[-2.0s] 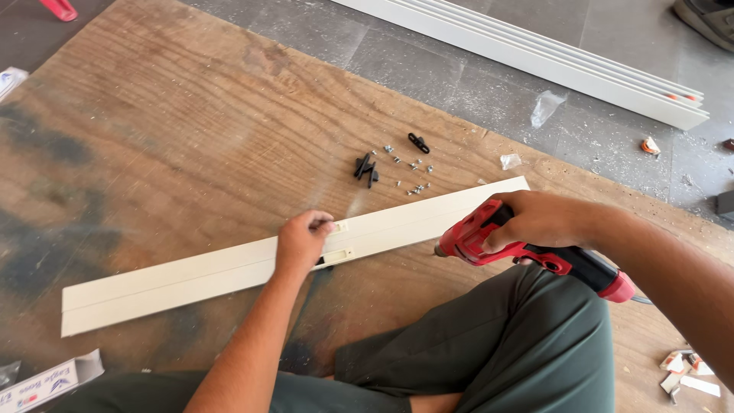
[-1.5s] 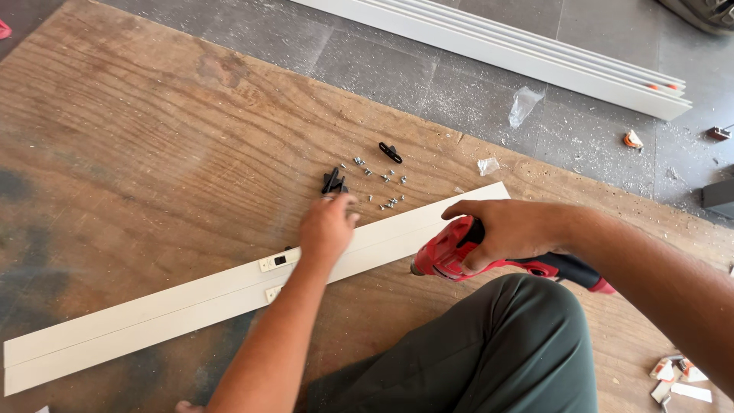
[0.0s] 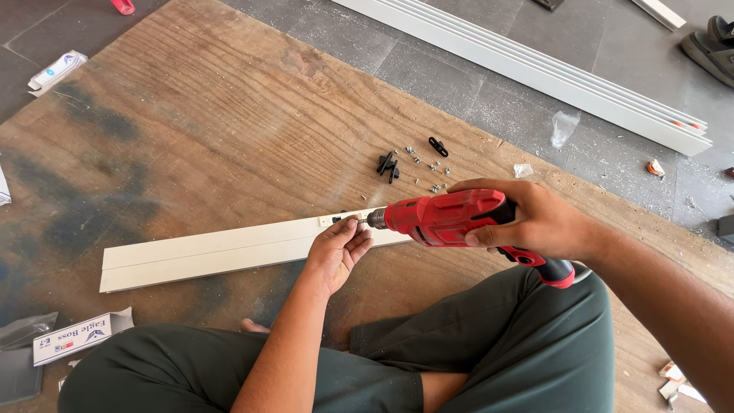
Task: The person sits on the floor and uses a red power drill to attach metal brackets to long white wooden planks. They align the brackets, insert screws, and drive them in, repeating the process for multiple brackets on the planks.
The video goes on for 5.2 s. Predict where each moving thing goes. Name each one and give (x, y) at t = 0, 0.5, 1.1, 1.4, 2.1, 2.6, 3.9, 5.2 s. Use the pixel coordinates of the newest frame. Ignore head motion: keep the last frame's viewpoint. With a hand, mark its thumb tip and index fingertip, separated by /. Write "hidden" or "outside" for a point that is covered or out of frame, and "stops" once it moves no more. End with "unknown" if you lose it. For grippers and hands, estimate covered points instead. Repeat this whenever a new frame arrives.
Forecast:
red power drill: (464, 220) (462, 224) (448, 224) (436, 218) (396, 215) (380, 211) (382, 219) (459, 223)
small silver screw: (360, 221) (363, 226) (375, 232) (374, 236) hidden hidden hidden hidden
left hand: (352, 223)/(358, 221) (356, 226)/(364, 224) (373, 257)/(377, 230) (372, 263)/(375, 233) (339, 241)/(336, 229) (329, 240)/(325, 242) (330, 239)/(325, 240) (371, 206)/(369, 199)
right hand: (473, 243)/(451, 190) (470, 249)/(451, 194) (445, 245)/(445, 198) (431, 234)/(427, 193) (401, 233)/(395, 202) (389, 230)/(382, 196) (397, 241)/(385, 204) (476, 237)/(457, 213)

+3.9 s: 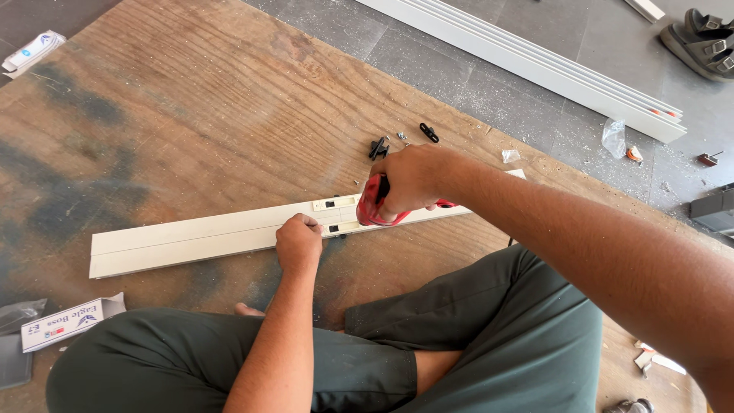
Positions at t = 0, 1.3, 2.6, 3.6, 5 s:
red power drill: (376, 202) (452, 206) (396, 201) (368, 202) (326, 202)
small silver screw: hidden hidden (298, 193) (328, 225) hidden
left hand: (322, 226)/(317, 227) (363, 193)/(361, 187) (289, 187)/(299, 195) (320, 236)/(332, 225) (315, 234)/(320, 224)
right hand: (391, 223)/(379, 188) (468, 220)/(450, 197) (407, 220)/(393, 174) (359, 214)/(364, 187) (337, 220)/(337, 191)

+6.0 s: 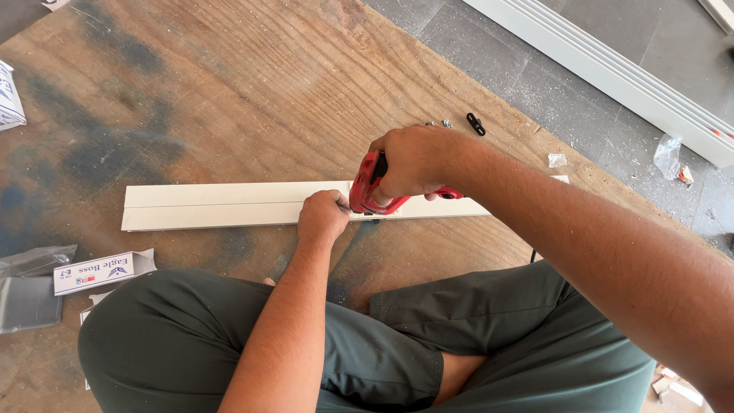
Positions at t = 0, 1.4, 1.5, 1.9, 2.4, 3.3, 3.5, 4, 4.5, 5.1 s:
red power drill: (374, 187) (375, 194) (375, 193) (400, 192) (485, 203) (500, 217) (495, 215) (511, 206) (452, 201) (453, 211)
small silver screw: hidden hidden hidden hidden hidden hidden hidden hidden (326, 174) (350, 201)
left hand: (346, 211)/(348, 209) (353, 215)/(350, 213) (355, 216)/(349, 214) (362, 217)/(353, 211) (359, 206)/(351, 205) (430, 167)/(427, 150) (446, 168)/(435, 162) (398, 170)/(397, 166) (320, 177)/(325, 174) (344, 204)/(355, 199)
right hand: (385, 207)/(378, 173) (378, 209)/(395, 202) (378, 207)/(395, 201) (388, 201)/(392, 188) (471, 219)/(467, 193) (520, 239)/(488, 208) (517, 239)/(492, 212) (519, 222)/(495, 194) (472, 230)/(445, 175) (468, 242)/(446, 186)

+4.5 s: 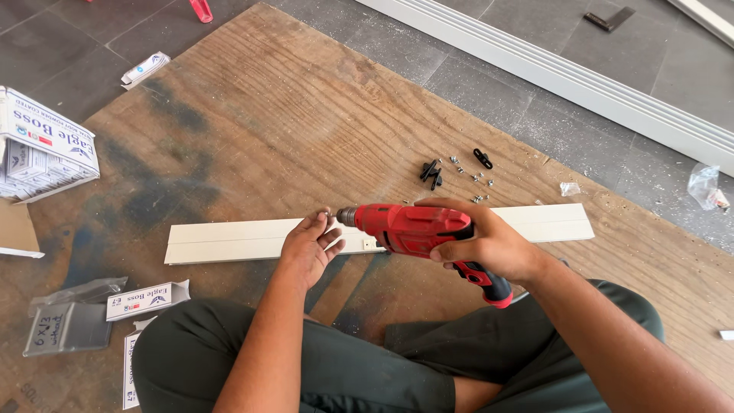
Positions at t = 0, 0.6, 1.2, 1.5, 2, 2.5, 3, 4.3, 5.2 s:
red power drill: (422, 232) (422, 241) (402, 226) (384, 220) (351, 219) (354, 222) (470, 248) (508, 251) (518, 240)
long white plank with bracket: (369, 242) (369, 242) (369, 242) (369, 242) (369, 242) (369, 242) (355, 242) (269, 226) hidden
small silver screw: (329, 215) (354, 238) (360, 243) hidden hidden hidden hidden hidden hidden
left hand: (324, 217)/(329, 214) (348, 240)/(358, 236) (354, 252)/(368, 240) (351, 252)/(367, 236) (333, 244)/(335, 237) (332, 246)/(333, 233) (354, 259)/(348, 236) (311, 234)/(307, 212) unknown
right hand: (438, 256)/(417, 209) (438, 267)/(422, 219) (414, 245)/(404, 214) (391, 235)/(391, 211) (365, 233)/(367, 215) (373, 236)/(372, 219) (485, 270)/(466, 234) (519, 260)/(502, 233) (524, 231)/(524, 233)

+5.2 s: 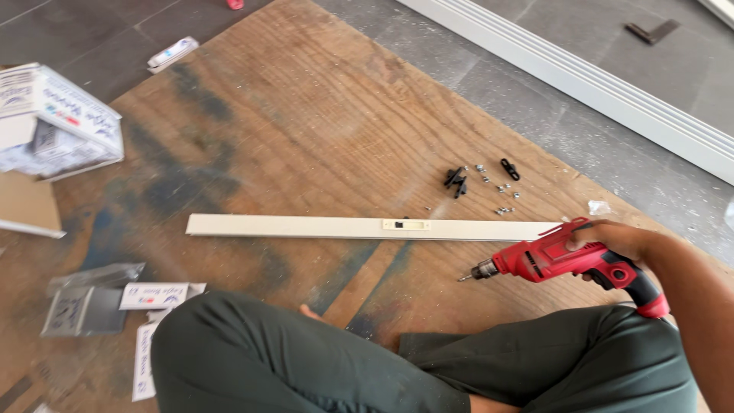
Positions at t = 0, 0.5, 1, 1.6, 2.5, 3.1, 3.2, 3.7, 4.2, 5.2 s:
red power drill: (560, 256) (557, 257) (536, 275) (546, 267) stops
long white plank with bracket: (378, 228) (382, 231) (399, 114) (304, 162) (387, 229) (382, 234) (382, 235) (381, 235) stops
right hand: (566, 246)/(563, 248) (557, 244)/(556, 251) (538, 259)/(535, 266) (480, 233)/(504, 176) (476, 239)/(472, 213) (506, 221)/(506, 213) (466, 220)/(465, 212) (421, 210)/(425, 209) (447, 318)/(437, 310) (489, 296)/(469, 274)

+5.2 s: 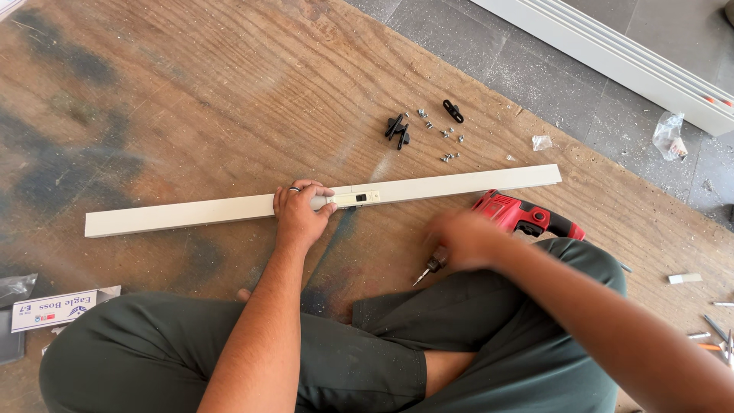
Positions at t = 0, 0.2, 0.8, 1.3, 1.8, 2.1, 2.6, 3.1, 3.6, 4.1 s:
red power drill: (507, 217) (490, 224) (515, 189) (607, 72) (533, 95) (502, 115) (473, 124) (497, 136) (444, 154) (430, 156)
left hand: (335, 207)/(330, 196) (334, 209)/(329, 198) (333, 212)/(328, 200) (334, 215)/(330, 202) (335, 212)/(334, 200) (336, 216)/(336, 195) (342, 219)/(345, 202) (347, 217)/(349, 200) stops
right hand: (447, 255)/(426, 235) (499, 188)/(523, 192) (527, 146)/(512, 181) (635, 73)/(567, 95) (558, 132)/(514, 100) (528, 159)/(494, 110) (507, 164)/(470, 138) (522, 157)/(512, 144) (456, 179)/(449, 154) (444, 178)/(438, 153)

